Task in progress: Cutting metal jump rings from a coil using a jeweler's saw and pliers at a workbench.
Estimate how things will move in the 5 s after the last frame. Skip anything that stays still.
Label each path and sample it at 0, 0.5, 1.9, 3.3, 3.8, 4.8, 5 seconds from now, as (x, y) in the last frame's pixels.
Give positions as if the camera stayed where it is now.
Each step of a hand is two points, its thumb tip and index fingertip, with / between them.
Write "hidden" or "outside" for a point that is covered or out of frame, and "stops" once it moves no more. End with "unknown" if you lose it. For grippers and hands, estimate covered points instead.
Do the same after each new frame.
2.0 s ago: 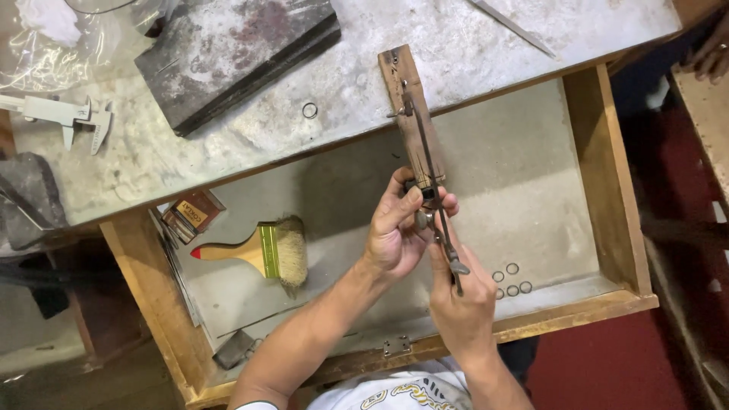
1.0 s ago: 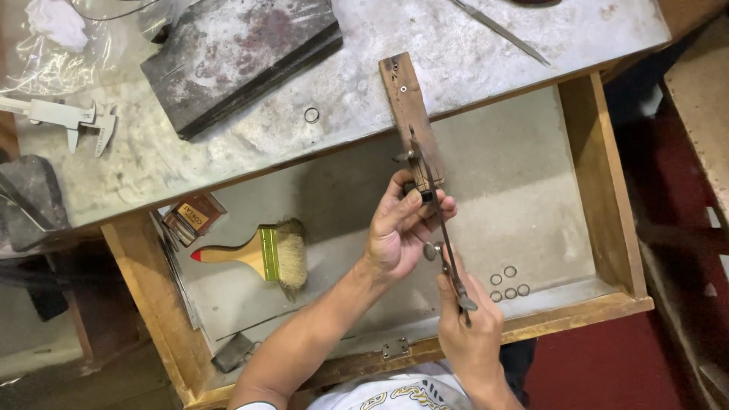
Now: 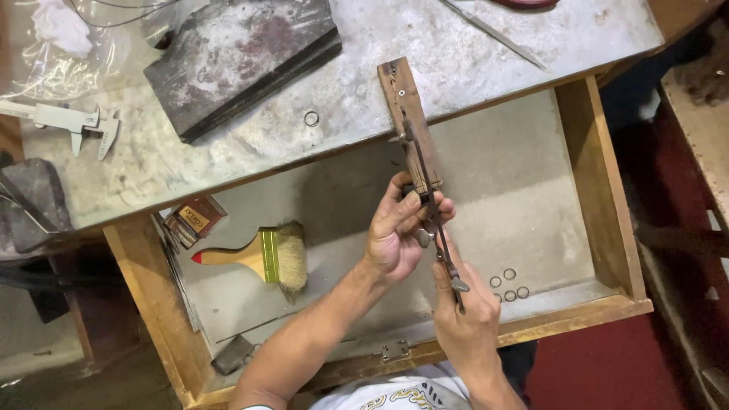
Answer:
jeweler's saw with black handle: (441, 233) (453, 263) (569, 247) (574, 256) stops
small metal jump ring: (311, 118) (311, 118) (311, 118) (311, 118) (316, 117) (449, 274) (448, 272)
small metal jump ring: hidden hidden (442, 247) (454, 281) (458, 261) (451, 277) (451, 274)
left hand: (417, 198)/(414, 180) (423, 221)/(403, 171) (429, 242)/(444, 250) (441, 283)/(448, 279) (344, 155)/(307, 118) (443, 296)/(443, 279) (447, 292)/(444, 280)
right hand: (434, 270)/(445, 235) (446, 301)/(455, 268) (541, 304)/(563, 294) (460, 284)/(460, 279) (469, 268)/(467, 259) (461, 272)/(459, 273) (458, 272)/(459, 270)

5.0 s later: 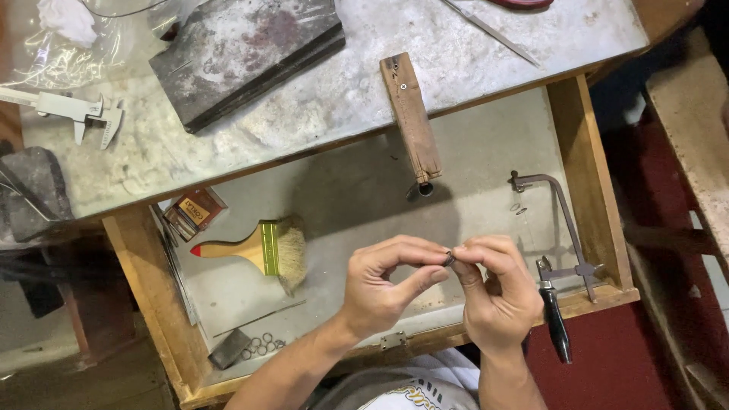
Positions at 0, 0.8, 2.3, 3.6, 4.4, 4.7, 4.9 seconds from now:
small metal jump ring: (448, 257) (455, 275) (461, 291) (457, 293) (454, 272) stops
small metal jump ring: (451, 257) (459, 275) (463, 291) (459, 293) (456, 271) stops
left hand: (448, 273)/(444, 263) (454, 292)/(451, 273) (459, 304)/(455, 290) (456, 306)/(454, 291) (452, 283)/(449, 272) stops
right hand: (457, 256)/(458, 254) (461, 272)/(462, 262) (467, 286)/(469, 276) (462, 291)/(465, 280) (453, 271)/(462, 259) (444, 262)/(461, 251) (445, 263)/(461, 252)

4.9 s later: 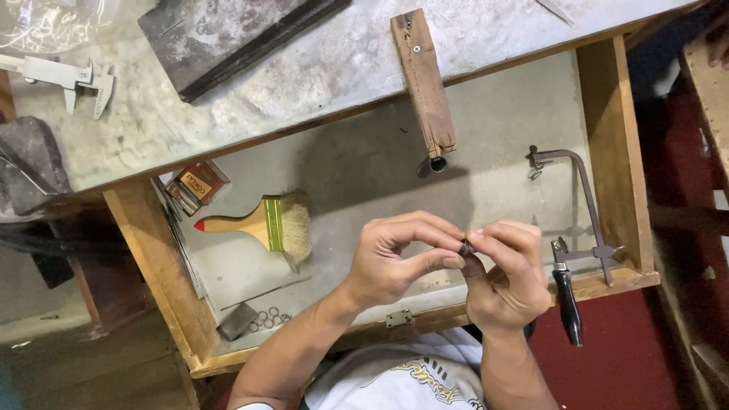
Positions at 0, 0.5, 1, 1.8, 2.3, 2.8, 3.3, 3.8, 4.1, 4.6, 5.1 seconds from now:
small metal jump ring: (465, 248) (473, 236) (452, 215) (323, 73) stops
small metal jump ring: (467, 248) (476, 236) (502, 242) (539, 251) stops
left hand: (463, 260)/(460, 249) (469, 249)/(470, 237) (456, 229)/(454, 223) (415, 171)/(411, 143) (424, 167)/(433, 145) (425, 165)/(434, 143) (423, 162)/(435, 145) (423, 168)/(430, 149) (423, 165)/(427, 147) stops
right hand: (456, 244)/(473, 232) (473, 244)/(484, 230) (507, 262)/(517, 237) (426, 178)/(452, 157) (430, 172)/(449, 158) (433, 175)/(447, 160) (434, 171)/(445, 157) (437, 169)/(443, 154) (442, 169)/(455, 151) (438, 165)/(448, 155) (438, 165)/(445, 156)

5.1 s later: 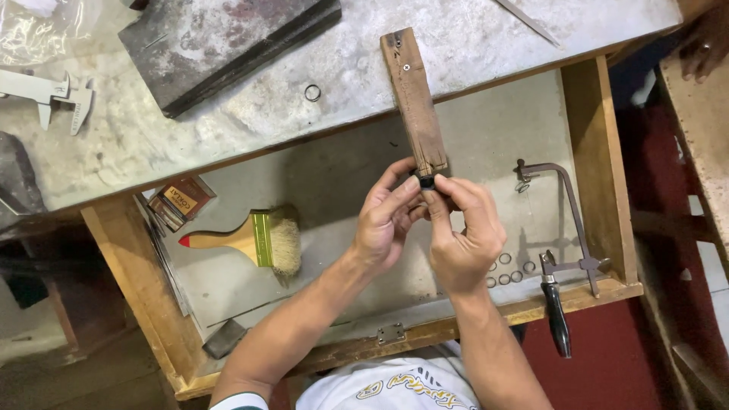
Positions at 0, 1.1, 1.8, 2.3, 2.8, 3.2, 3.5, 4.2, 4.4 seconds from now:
jeweler's saw with black handle: (572, 233) (572, 233) (572, 233) (572, 233) (572, 233) (572, 233) (572, 233) (571, 225) (600, 226)
right hand: (430, 186)/(437, 178) (426, 185)/(442, 174) (439, 202)/(455, 188) (456, 209)/(469, 197) (431, 185)/(440, 173) (429, 183)/(438, 175) (445, 212)/(477, 187) (543, 290)/(559, 290) (555, 292)/(569, 293)

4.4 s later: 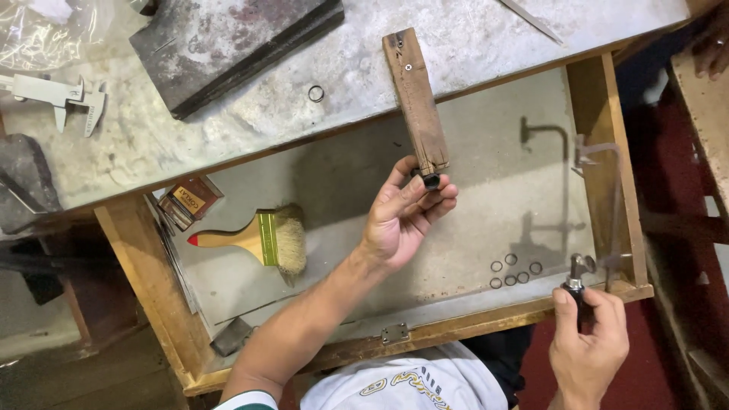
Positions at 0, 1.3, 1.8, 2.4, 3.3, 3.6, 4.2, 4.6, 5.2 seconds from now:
jeweler's saw with black handle: (607, 224) (461, 206) (469, 202) (444, 209) (441, 210) (444, 207) (443, 208) (441, 210) (448, 211)
right hand: (561, 291)/(575, 292) (448, 243)/(446, 220) (451, 252)/(457, 225) (444, 261)/(453, 232) stops

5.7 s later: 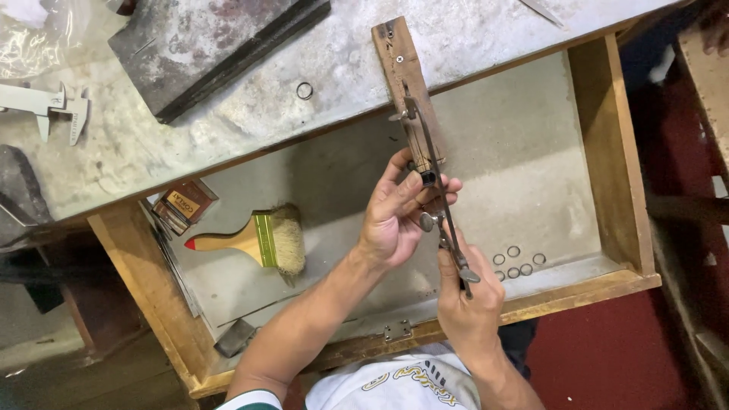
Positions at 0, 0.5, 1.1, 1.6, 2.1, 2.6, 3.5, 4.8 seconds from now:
jeweler's saw with black handle: (444, 204) (446, 206) (448, 208) (451, 223) (453, 230) (445, 193) (446, 227) (486, 241)
left hand: (418, 179)/(417, 154) (419, 178)/(418, 153) (418, 178)/(416, 153) (419, 179)/(419, 152) (419, 179)/(421, 151) (419, 179)/(419, 149) (416, 179)/(415, 151) (429, 228)/(436, 229)
right hand: (442, 257)/(450, 224) (442, 257)/(450, 227) (444, 256)/(449, 223) (446, 271)/(449, 239) (446, 274)/(454, 243) (442, 242)/(443, 211) (445, 275)/(453, 242) (468, 303)/(467, 274)

